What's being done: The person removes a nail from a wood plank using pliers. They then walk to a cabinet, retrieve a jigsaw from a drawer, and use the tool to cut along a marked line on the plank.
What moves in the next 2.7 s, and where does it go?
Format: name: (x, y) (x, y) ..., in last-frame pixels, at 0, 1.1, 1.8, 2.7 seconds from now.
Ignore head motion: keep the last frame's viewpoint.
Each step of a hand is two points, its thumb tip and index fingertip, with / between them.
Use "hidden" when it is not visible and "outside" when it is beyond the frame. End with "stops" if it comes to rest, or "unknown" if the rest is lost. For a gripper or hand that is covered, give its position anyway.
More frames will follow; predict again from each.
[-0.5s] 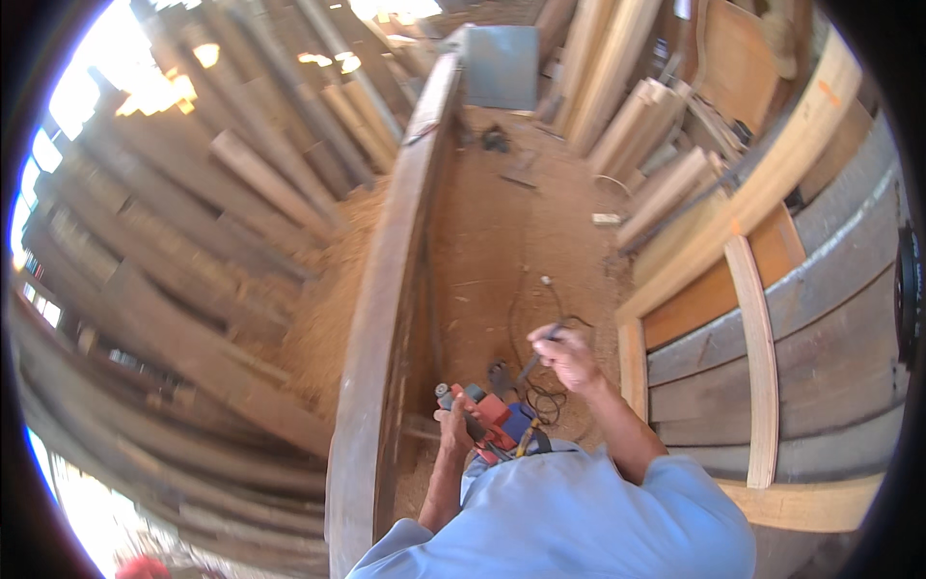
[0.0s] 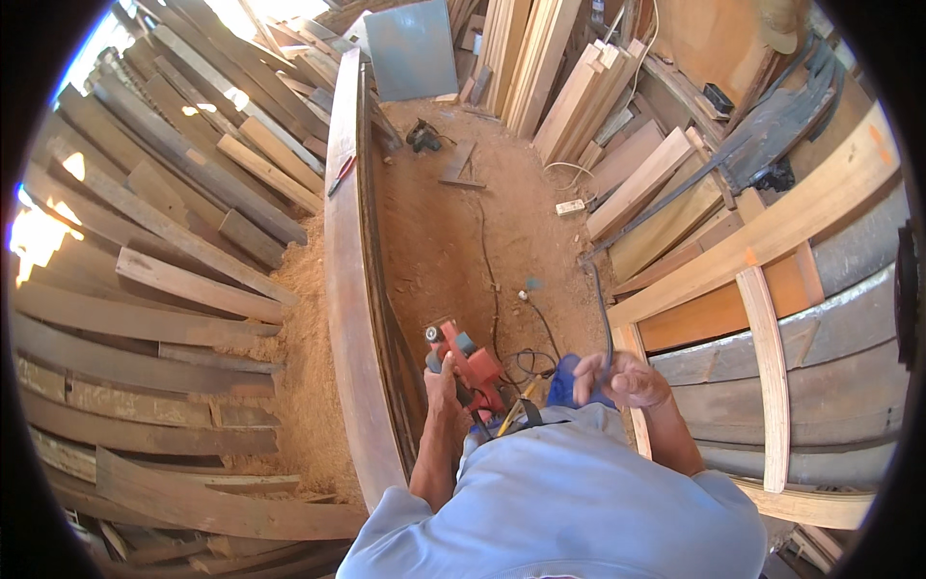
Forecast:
red electric jigsaw: (473, 371) (476, 170) (453, 168) (512, 195)
black power cord with plug: (605, 340) (531, 129) (474, 187) (563, 222)
left hand: (451, 353)/(452, 359) (469, 155)/(464, 165) (471, 170)/(483, 165) (523, 206)/(539, 213)
right hand: (608, 374)/(580, 365) (532, 136)/(524, 139) (497, 157)/(503, 170) (575, 198)/(575, 200)

